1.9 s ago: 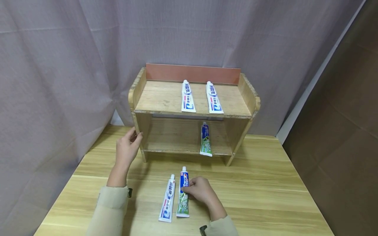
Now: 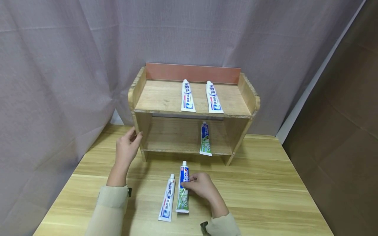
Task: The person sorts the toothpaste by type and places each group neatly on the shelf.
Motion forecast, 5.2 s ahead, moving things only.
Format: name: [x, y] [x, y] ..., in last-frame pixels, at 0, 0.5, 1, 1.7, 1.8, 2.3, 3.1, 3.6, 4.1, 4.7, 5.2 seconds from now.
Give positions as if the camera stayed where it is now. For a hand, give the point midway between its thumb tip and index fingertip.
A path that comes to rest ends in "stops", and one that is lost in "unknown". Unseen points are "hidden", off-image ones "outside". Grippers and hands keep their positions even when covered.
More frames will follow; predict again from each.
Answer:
blue and green toothpaste tube: [183, 188] [183, 185] [182, 180] [183, 173] [182, 172] [182, 165] [182, 154] [182, 150] [183, 145] [183, 141] [183, 139]
right hand: [191, 185] [191, 182] [190, 178] [190, 170] [189, 169] [189, 162] [189, 151] [189, 148] [190, 143] [190, 139] [190, 136]

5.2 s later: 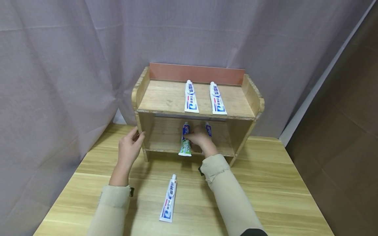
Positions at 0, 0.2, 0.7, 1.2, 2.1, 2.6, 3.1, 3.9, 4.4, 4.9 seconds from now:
right hand: [192, 136] [192, 136] [192, 136] [194, 137] [194, 139] [194, 140] [193, 139] [195, 141] [197, 148] [196, 159]

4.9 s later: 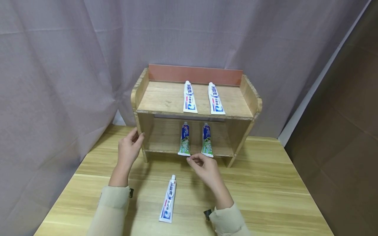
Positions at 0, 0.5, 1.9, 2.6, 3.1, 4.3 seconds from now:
right hand: [195, 159] [191, 170] [179, 194] [178, 195] [179, 194] [178, 192]

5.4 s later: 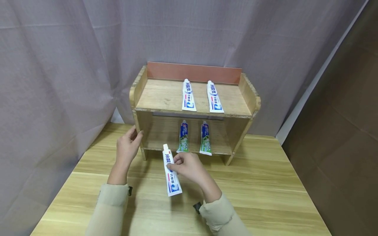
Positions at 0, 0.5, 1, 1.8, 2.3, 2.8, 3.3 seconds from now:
white toothpaste tube: [171, 170] [170, 160] [170, 150] [167, 135] [164, 111] [162, 96] [159, 94]
right hand: [177, 165] [176, 155] [176, 144] [174, 130] [172, 106] [169, 91] [167, 90]

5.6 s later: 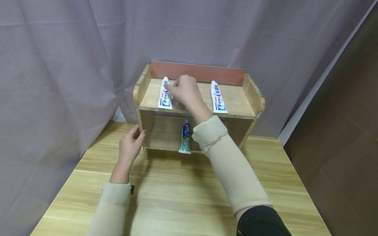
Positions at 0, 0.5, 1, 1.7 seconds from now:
right hand: [175, 92] [178, 104] [195, 130] [214, 159]

